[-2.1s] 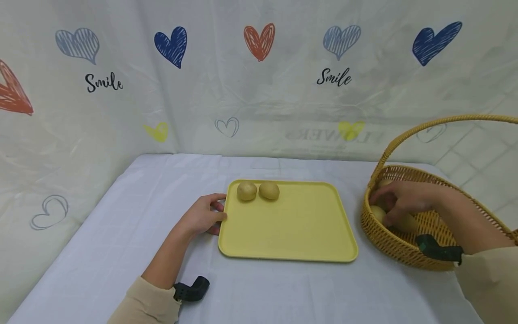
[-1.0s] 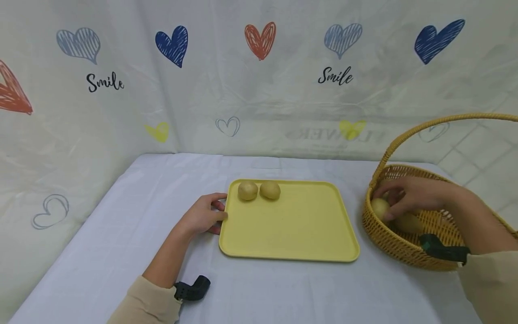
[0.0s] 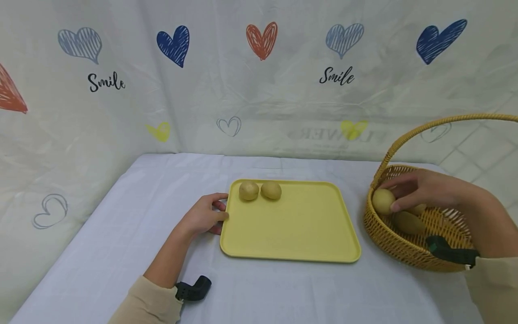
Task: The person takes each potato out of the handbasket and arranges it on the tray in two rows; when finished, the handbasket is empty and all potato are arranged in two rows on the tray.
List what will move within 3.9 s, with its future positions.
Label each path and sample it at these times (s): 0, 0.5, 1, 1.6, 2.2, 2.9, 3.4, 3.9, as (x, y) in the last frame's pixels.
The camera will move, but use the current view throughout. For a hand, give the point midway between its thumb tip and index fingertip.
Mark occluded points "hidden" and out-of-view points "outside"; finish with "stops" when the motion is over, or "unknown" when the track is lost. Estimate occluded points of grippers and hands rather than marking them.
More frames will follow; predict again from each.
round yellow potato: (384, 201) (381, 194) (379, 189) (369, 183) (356, 183) (340, 182) (332, 178) (322, 178)
right hand: (393, 199) (393, 191) (391, 187) (381, 181) (368, 181) (352, 179) (344, 177) (333, 175)

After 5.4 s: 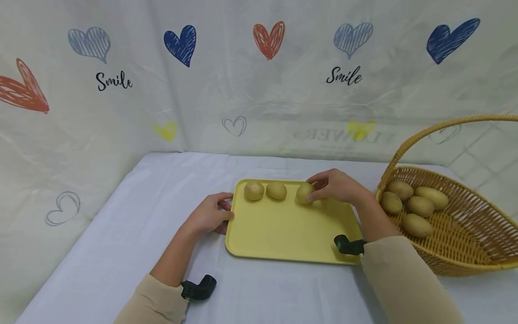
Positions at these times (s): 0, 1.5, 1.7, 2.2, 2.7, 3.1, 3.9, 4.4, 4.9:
right hand: (313, 190) (312, 185) (312, 182) (317, 177) (325, 174) (344, 168) (381, 164) (404, 167) (412, 176)

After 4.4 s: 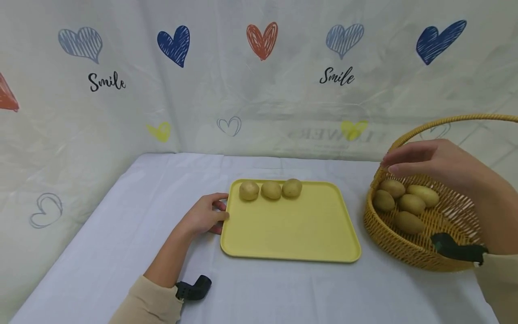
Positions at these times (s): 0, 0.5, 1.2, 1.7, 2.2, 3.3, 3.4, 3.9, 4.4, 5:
oval yellow-brown potato: (409, 222) (409, 222) (409, 222) (409, 222) (410, 223) (407, 209) (407, 207) (405, 199) (395, 190) (370, 184)
right hand: (395, 165) (403, 174) (411, 189) (416, 209) (415, 220) (413, 205) (413, 202) (411, 194) (403, 185) (380, 178)

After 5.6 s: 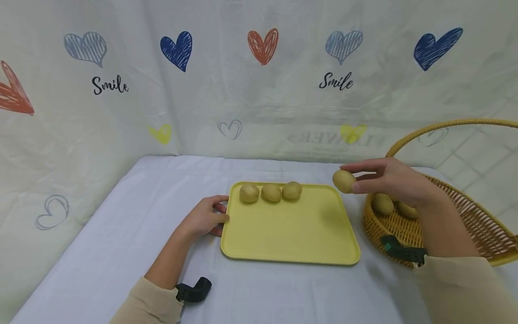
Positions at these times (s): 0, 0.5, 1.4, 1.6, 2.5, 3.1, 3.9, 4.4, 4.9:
oval yellow-brown potato: (346, 182) (325, 182) (318, 192) stops
right hand: (354, 178) (332, 179) (321, 189) (320, 189) (324, 180) (329, 170) (358, 169) (381, 173) (400, 179)

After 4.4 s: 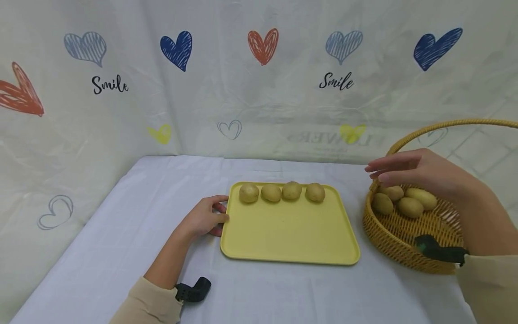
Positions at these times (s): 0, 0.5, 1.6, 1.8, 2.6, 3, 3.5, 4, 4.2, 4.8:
right hand: (381, 173) (400, 180) (396, 197) (396, 198) (392, 202) (390, 203) (387, 206) (384, 209) (384, 210) (387, 214)

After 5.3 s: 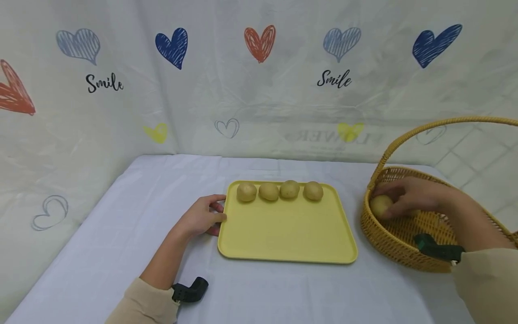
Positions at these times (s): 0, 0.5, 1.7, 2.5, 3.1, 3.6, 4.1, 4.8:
round yellow-brown potato: (382, 207) (382, 201) (376, 187) (359, 185) (345, 182) (327, 183) (310, 187) (288, 196)
right hand: (385, 205) (389, 198) (382, 184) (365, 183) (350, 180) (332, 182) (315, 186) (294, 195)

